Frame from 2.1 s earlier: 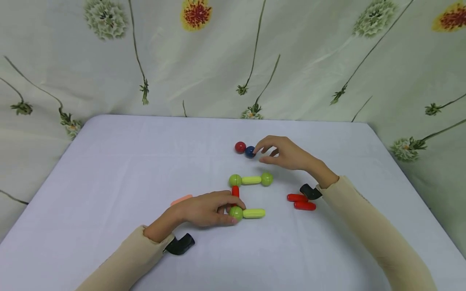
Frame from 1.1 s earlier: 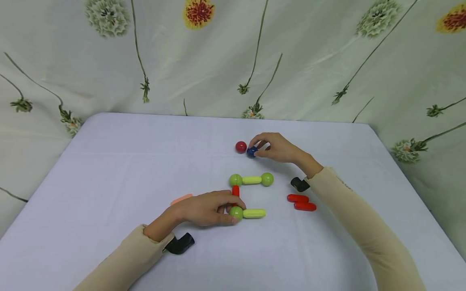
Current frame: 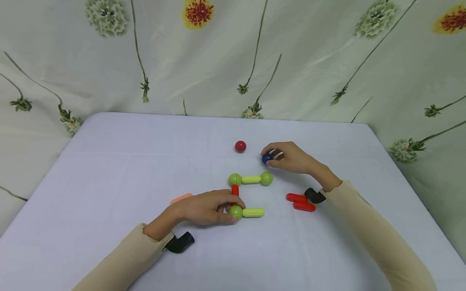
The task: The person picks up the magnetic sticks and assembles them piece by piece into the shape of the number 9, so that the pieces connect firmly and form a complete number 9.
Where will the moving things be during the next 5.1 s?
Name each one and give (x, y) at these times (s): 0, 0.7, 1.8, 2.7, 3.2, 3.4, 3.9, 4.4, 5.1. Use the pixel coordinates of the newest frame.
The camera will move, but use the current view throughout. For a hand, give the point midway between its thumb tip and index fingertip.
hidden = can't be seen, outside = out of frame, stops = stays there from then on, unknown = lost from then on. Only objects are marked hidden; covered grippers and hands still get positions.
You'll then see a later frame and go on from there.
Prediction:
blue magnetic ball: (267, 159) (274, 169) (274, 205) (271, 209) stops
red magnetic stick: (296, 198) (296, 198) (296, 198) (296, 198) (296, 198) (296, 198) (297, 198) (297, 197) (292, 184)
right hand: (255, 160) (263, 170) (263, 208) (265, 205) (276, 194) (279, 194) (285, 196) (283, 197) (279, 183)

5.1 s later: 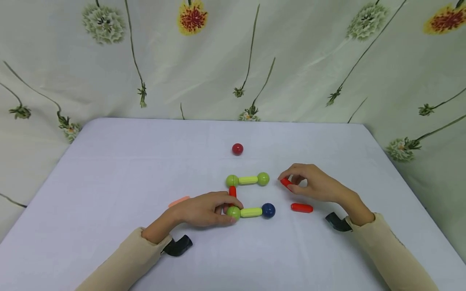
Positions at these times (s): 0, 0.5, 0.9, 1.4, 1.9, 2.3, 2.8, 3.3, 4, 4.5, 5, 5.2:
red magnetic stick: (288, 184) (277, 184) (269, 188) (267, 192) (265, 191) stops
red magnetic stick: (302, 208) (302, 208) (302, 208) (302, 208) (302, 208) (302, 208) (302, 208) (302, 208) (302, 208) (301, 207) (295, 205) (292, 205)
right hand: (275, 184) (267, 180) (259, 184) (257, 183) (254, 180) (254, 180) (261, 181) (273, 198) (288, 206) (289, 206) (283, 202) (280, 202)

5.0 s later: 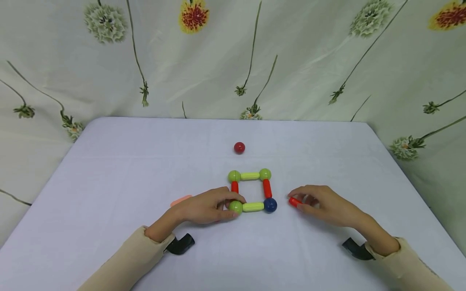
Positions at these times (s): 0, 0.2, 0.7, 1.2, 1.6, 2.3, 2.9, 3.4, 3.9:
blue magnetic ball: (270, 205) (270, 203) (270, 199) stops
red magnetic stick: (297, 204) (294, 204) (285, 210) (278, 214) (274, 216) stops
left hand: (231, 209) (232, 208) (232, 203) (232, 202) (231, 202) (231, 203) (232, 202) (225, 191) (223, 156)
right hand: (285, 201) (282, 201) (273, 205) (267, 207) (265, 204) (266, 192) (258, 179) stops

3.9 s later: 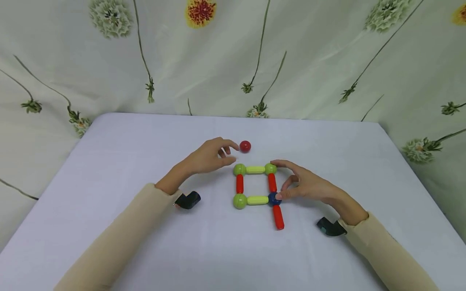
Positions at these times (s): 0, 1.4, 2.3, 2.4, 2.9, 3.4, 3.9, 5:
red magnetic ball: (245, 146) (245, 147) (246, 152) (246, 154) (251, 185) (257, 217) (267, 234) (276, 234)
left hand: (228, 155) (238, 148) (238, 154) (238, 156) (244, 186) (251, 219) (263, 232) (274, 231)

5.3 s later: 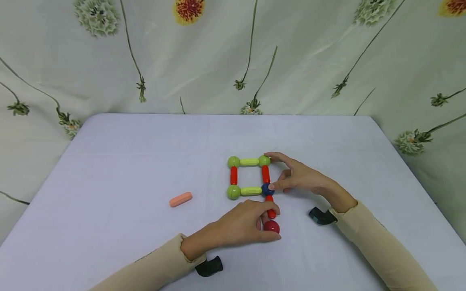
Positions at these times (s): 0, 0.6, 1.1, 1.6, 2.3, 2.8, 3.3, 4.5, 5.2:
pink magnetic stick: (181, 200) (181, 200) (181, 200) (181, 200) (181, 200) (181, 200) (181, 200) (184, 198) (197, 202)
left hand: (269, 226) (269, 224) (268, 223) (269, 223) (226, 207) (191, 196) (176, 194) (178, 199) (189, 202)

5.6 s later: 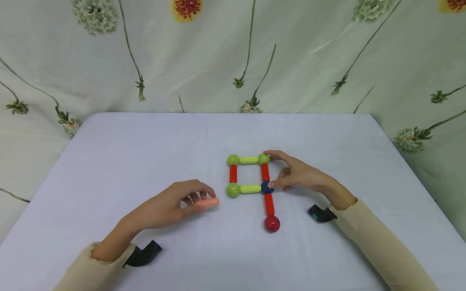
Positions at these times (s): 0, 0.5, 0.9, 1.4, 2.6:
pink magnetic stick: (207, 203) (227, 210) (241, 217) (248, 220) (251, 221)
left hand: (199, 203) (219, 210) (234, 218) (243, 221) (246, 223)

